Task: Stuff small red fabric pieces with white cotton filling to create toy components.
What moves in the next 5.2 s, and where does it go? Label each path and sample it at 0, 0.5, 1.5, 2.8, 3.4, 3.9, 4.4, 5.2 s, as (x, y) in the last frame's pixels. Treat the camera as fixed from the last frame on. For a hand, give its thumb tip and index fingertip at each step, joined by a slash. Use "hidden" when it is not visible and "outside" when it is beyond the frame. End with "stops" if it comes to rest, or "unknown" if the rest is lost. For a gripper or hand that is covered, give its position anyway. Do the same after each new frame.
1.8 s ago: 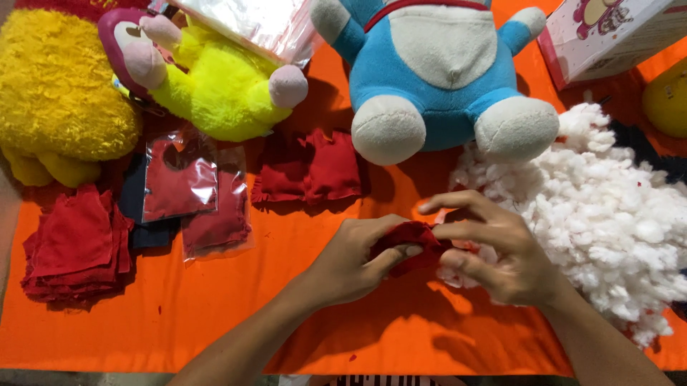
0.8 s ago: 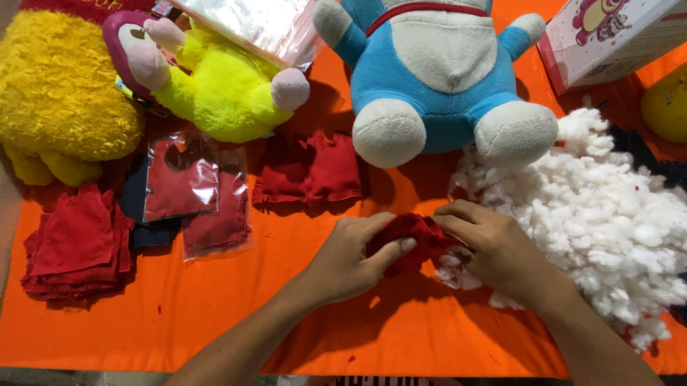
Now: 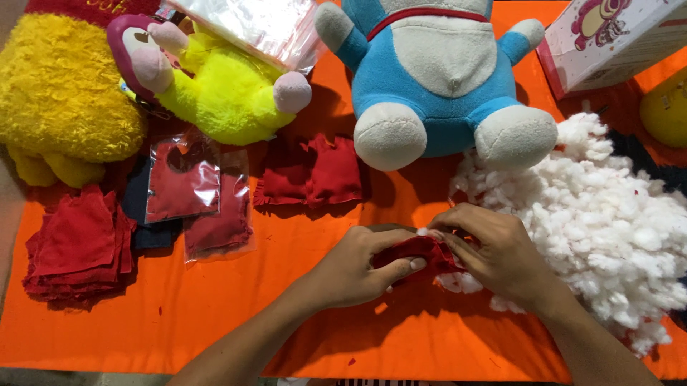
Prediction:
red fabric pouch: (416, 255) (418, 254) (416, 249) (411, 245) (409, 244) (409, 246) (408, 245) (412, 255)
white cotton tuft: (425, 232) (432, 226) (442, 219) (442, 230) hidden hidden hidden hidden
left hand: (420, 255)/(433, 245) (419, 256)/(433, 244) (422, 253)/(416, 257) (420, 251)/(423, 242) (416, 246)/(418, 236) (421, 251)/(420, 241) (419, 252)/(418, 244) (426, 264)/(428, 250)
right hand: (437, 233)/(426, 225) (446, 220)/(439, 217) (447, 231)/(442, 202) (444, 240)/(445, 227) (436, 255)/(430, 225) (435, 261)/(422, 240) (431, 263)/(423, 236) (431, 278)/(432, 272)

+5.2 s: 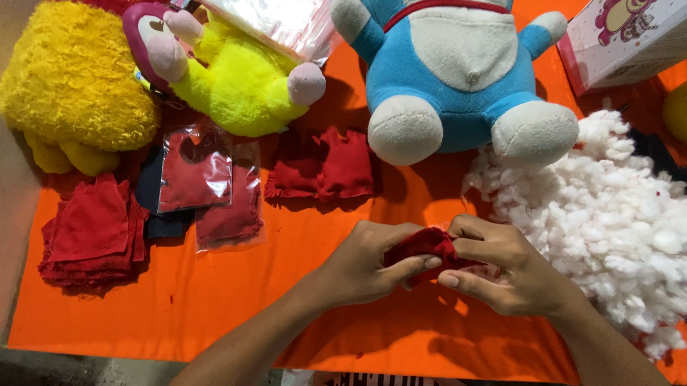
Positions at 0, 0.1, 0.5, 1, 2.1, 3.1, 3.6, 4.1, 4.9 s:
red fabric pouch: (422, 253) (423, 253) (402, 215) (399, 216) (423, 249) (419, 230) (418, 237) (415, 240) (418, 243)
white cotton tuft: hidden hidden hidden hidden hidden (461, 206) (460, 236) (447, 232) hidden
left hand: (436, 262)/(438, 248) (436, 261)/(432, 252) (407, 215)/(403, 213) (405, 215)/(404, 216) (427, 254)/(436, 240) (431, 250)/(427, 217) (424, 252)/(430, 221) (424, 256)/(431, 222) (428, 258)/(431, 227)
right hand: (440, 276)/(442, 271) (446, 276)/(441, 265) (486, 207)/(475, 185) (438, 253)/(426, 231) (451, 230)/(434, 223) (470, 222)/(473, 201) (463, 236)/(458, 223) (458, 250)/(444, 236) (451, 257)/(444, 237)

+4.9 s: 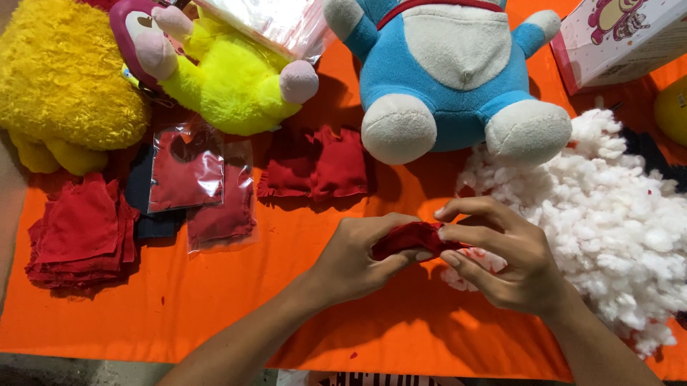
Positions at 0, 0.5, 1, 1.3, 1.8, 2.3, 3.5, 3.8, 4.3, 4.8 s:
red fabric pouch: (413, 240) (411, 243) (408, 230) (407, 228) (411, 240) (405, 237) (416, 244) (416, 248) (415, 242) (410, 238)
white cotton tuft: hidden hidden (452, 220) (462, 211) (440, 226) hidden hidden hidden hidden hidden
left hand: (423, 255)/(427, 224) (420, 256)/(428, 231) (419, 242)/(417, 220) (413, 240)/(412, 220) (422, 255)/(424, 227) (420, 244)/(417, 224) (426, 256)/(429, 234) (430, 261)/(427, 238) (425, 260)/(427, 232) (421, 252)/(428, 231)
right hand: (446, 253)/(439, 234) (433, 269)/(418, 254) (444, 245)/(444, 207) (459, 225)/(481, 201) (436, 241)/(441, 224) (430, 268)/(417, 230) (432, 273)/(430, 259) (436, 270)/(425, 245) (435, 268)/(427, 246) (440, 251)/(430, 246)

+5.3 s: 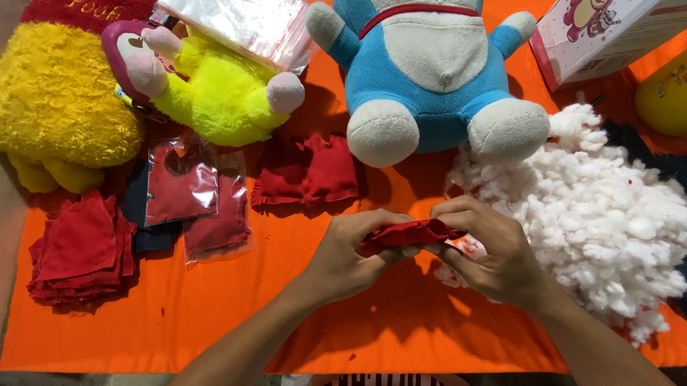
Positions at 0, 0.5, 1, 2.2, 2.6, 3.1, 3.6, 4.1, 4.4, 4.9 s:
red fabric pouch: (410, 234) (420, 228) (422, 228) (404, 238) (412, 251) (411, 239) (353, 252) (278, 173) (271, 172) (262, 201)
left hand: (413, 248)/(416, 230) (418, 247)/(419, 212) (417, 249)/(416, 236) (416, 239)/(416, 225) (412, 236)/(417, 232) (401, 231)/(412, 216) (352, 264)/(367, 245) (272, 206)/(287, 182) (281, 206)/(287, 182) (218, 177)/(227, 168)
right hand: (431, 242)/(428, 226) (430, 242)/(425, 225) (425, 243)/(427, 239) (428, 233)/(420, 219) (430, 235)/(426, 233) (431, 242)/(435, 228) (398, 259)/(377, 229) (312, 202)/(295, 174) (310, 194)/(290, 166) (296, 189)/(284, 187)

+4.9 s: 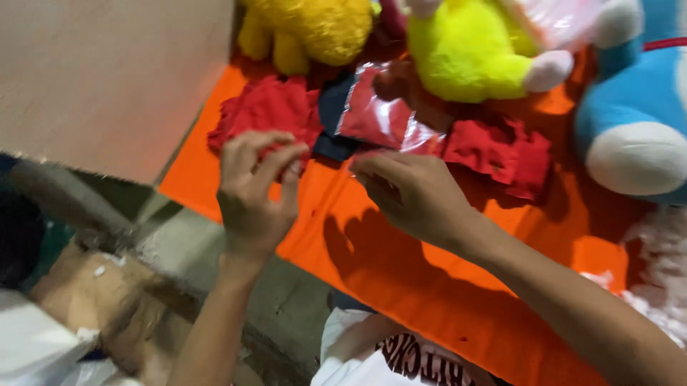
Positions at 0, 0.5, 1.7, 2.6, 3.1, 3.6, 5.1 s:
red fabric pouch: (268, 110) (318, 102) (464, 273) (455, 265) (472, 282) (473, 279) (507, 254)
left hand: (293, 155)/(303, 148) (294, 125)/(298, 121) (469, 269)/(439, 264) (448, 258)/(454, 255) (452, 260)/(464, 259) (459, 265)/(473, 264) (452, 258)/(465, 240)
right hand: (362, 176)/(352, 173) (345, 136)/(336, 137) (483, 286)/(482, 266) (455, 276)/(458, 263) (456, 290)/(471, 284) (450, 287)/(476, 296) (463, 283)/(477, 294)

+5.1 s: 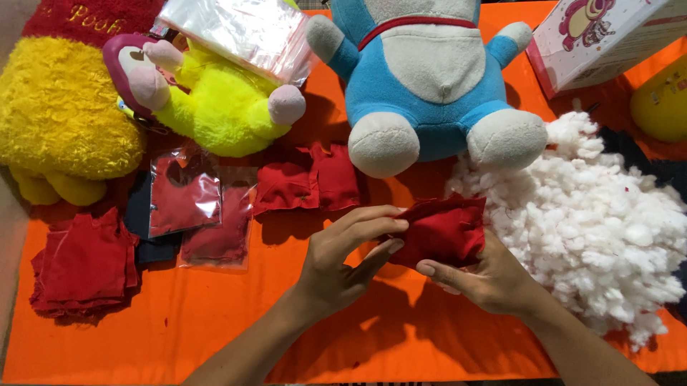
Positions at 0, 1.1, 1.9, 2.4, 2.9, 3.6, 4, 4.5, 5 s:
red fabric pouch: (440, 232) (424, 248) (415, 256) (411, 261) (420, 246) (416, 243) (404, 240) (402, 247) (406, 248)
left hand: (397, 244)/(402, 225) (402, 242)/(404, 232) (407, 253)/(413, 247) (409, 248)/(412, 247) (413, 242)/(418, 238) (417, 247)/(419, 238) (397, 234)/(401, 228) (400, 244)/(407, 237) (405, 245)/(409, 237)
right hand: (419, 267)/(434, 276) (434, 276)/(449, 276) (413, 266)/(431, 268) (425, 259)/(449, 285) (427, 260)/(438, 264) (421, 251)/(421, 245) (466, 225)/(461, 215) (451, 195)/(460, 183) (459, 211)/(447, 188)

